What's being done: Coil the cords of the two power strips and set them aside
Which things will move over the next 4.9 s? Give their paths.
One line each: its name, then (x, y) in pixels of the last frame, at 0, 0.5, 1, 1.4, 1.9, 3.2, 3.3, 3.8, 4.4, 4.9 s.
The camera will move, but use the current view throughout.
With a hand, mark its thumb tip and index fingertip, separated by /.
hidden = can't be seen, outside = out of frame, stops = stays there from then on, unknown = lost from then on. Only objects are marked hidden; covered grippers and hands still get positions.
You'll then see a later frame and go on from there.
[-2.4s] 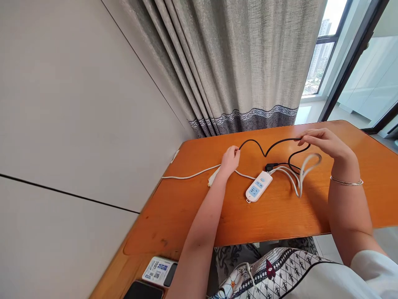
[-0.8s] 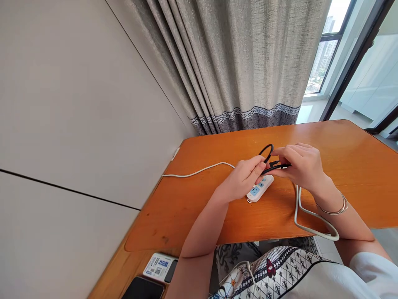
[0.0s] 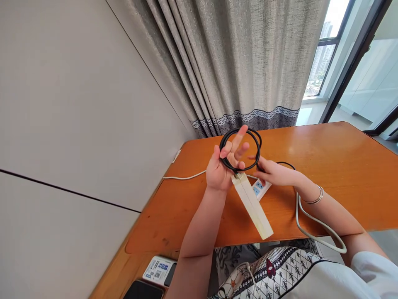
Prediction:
cream power strip with black cord: (252, 206) (241, 177) (241, 182) (245, 183) (248, 193) (254, 194) (250, 194) (257, 192) (259, 194) (256, 202)
left hand: (216, 139)/(227, 156) (237, 149)/(242, 150) (218, 140)/(226, 153) (240, 150)/(244, 156) (264, 166)/(257, 179) (221, 137)/(226, 158) (224, 141)/(228, 160) (243, 169)/(243, 180) (236, 160)/(239, 172) (228, 144)/(235, 162)
right hand: (254, 173)/(248, 163) (259, 172)/(255, 167) (270, 157)/(265, 154) (261, 176)/(254, 172) (262, 175)/(265, 162) (256, 165)/(253, 151) (256, 162)/(256, 145) (255, 162)/(249, 159) (254, 160)/(255, 164) (254, 162)/(254, 163)

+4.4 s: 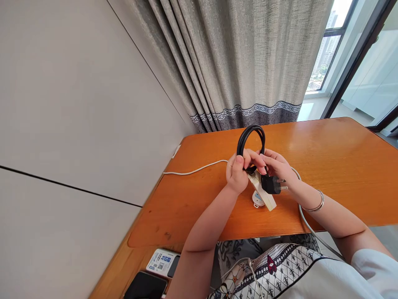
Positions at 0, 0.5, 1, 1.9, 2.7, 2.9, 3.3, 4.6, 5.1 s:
cream power strip with black cord: (262, 190) (259, 198) (258, 202) (275, 165) (265, 147) (268, 147) (278, 141) (270, 141) (272, 138)
left hand: (238, 155)/(241, 168) (230, 139)/(237, 157) (232, 134)/(236, 152) (233, 136)/(235, 147) (248, 143)/(244, 149) (248, 141)/(250, 149) (259, 149)/(259, 141) (245, 136)/(257, 141) (251, 146)/(251, 149)
right hand: (257, 156)/(258, 159) (256, 158)/(256, 158) (255, 160)/(257, 147) (266, 173)/(259, 148) (268, 140)/(266, 139) (268, 138)/(267, 138) (282, 133)/(280, 132) (271, 135)/(270, 145) (276, 132)/(273, 140)

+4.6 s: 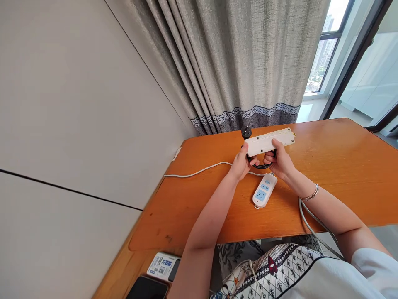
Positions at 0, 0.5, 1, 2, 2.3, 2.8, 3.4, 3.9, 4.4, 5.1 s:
cream power strip with black cord: (269, 142) (272, 140) (269, 142) (259, 143) (257, 142) (256, 143) (263, 135) (303, 130) (314, 135) (313, 136)
left hand: (245, 138)/(257, 143) (251, 147)/(251, 151) (247, 143)/(250, 148) (241, 139)/(244, 144) (239, 138)/(241, 143) (242, 142)/(242, 144) (255, 146)/(251, 143) (262, 156)/(260, 155) (260, 159)/(259, 157) (259, 163)/(260, 161)
right hand: (271, 136)/(270, 146) (275, 134)/(273, 142) (267, 138)/(266, 146) (267, 141)/(260, 143) (275, 133)/(259, 144) (266, 141)/(260, 143) (275, 136)/(267, 137) (313, 131)/(309, 132) (325, 131)/(326, 133) (324, 133)/(324, 130)

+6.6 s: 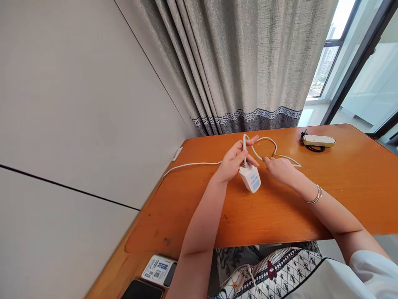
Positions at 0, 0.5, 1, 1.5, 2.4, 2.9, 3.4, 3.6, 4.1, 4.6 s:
white power strip with blue sockets and white cord: (250, 177) (260, 187) (270, 193) (256, 180) (252, 178) (247, 171) (233, 180) (243, 188) (258, 209) (264, 207)
left hand: (251, 150)/(253, 146) (271, 162)/(273, 174) (251, 146)/(254, 158) (237, 143)/(244, 148) (235, 141)/(237, 154) (250, 152)/(255, 136) (229, 141)/(236, 131) (254, 155)/(261, 157) (249, 152)/(249, 170) (243, 147)/(244, 169)
right hand: (270, 165)/(266, 163) (263, 170)/(269, 167) (273, 150)/(269, 140) (263, 158)/(258, 142) (258, 168)/(251, 154) (264, 179)/(259, 172) (257, 187)/(252, 186) (267, 172)/(256, 169) (268, 154)/(262, 164) (273, 151)/(263, 163)

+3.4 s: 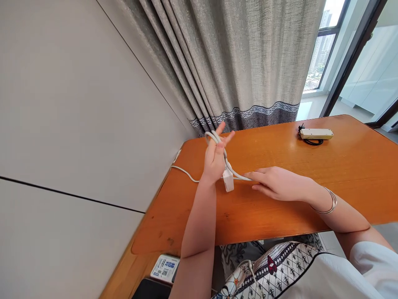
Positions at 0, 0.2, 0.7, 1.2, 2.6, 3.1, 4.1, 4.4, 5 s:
white power strip with blue sockets and white cord: (228, 179) (237, 187) (253, 207) (259, 204) hidden (240, 187) hidden hidden (244, 185)
left hand: (221, 142)/(229, 131) (247, 154)/(256, 154) (242, 151)/(244, 169) (236, 146)/(239, 168) (253, 155)/(251, 137) (258, 158)/(251, 165) (249, 153)/(237, 159) (252, 156)/(243, 162) (257, 153)/(252, 159)
right hand: (254, 185)/(249, 184) (260, 170)/(250, 168) (261, 151)/(257, 162) (266, 149)/(258, 161) (260, 177)/(250, 169) (265, 169)/(257, 165) (244, 174)/(253, 181) (255, 153)/(254, 166) (270, 153)/(284, 153)

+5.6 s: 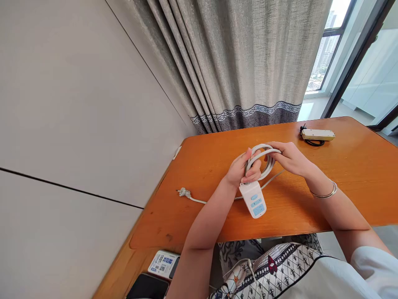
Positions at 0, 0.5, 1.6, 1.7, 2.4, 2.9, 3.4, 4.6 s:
white power strip with blue sockets and white cord: (253, 199) (247, 204) (226, 169) (227, 169) (244, 199) (248, 190) (227, 164) (252, 196)
left hand: (250, 143)/(261, 160) (263, 152)/(263, 169) (184, 132)/(200, 144) (208, 137)/(218, 143) (269, 165)/(269, 180) (215, 135)/(230, 152) (173, 132)/(197, 141) (255, 150)/(252, 160)
right hand: (268, 152)/(260, 153) (269, 156)/(272, 153) (259, 162)/(251, 154) (258, 164)/(252, 160) (270, 176)/(264, 154) (257, 153)/(251, 155) (257, 168)/(249, 157) (263, 151)/(261, 138)

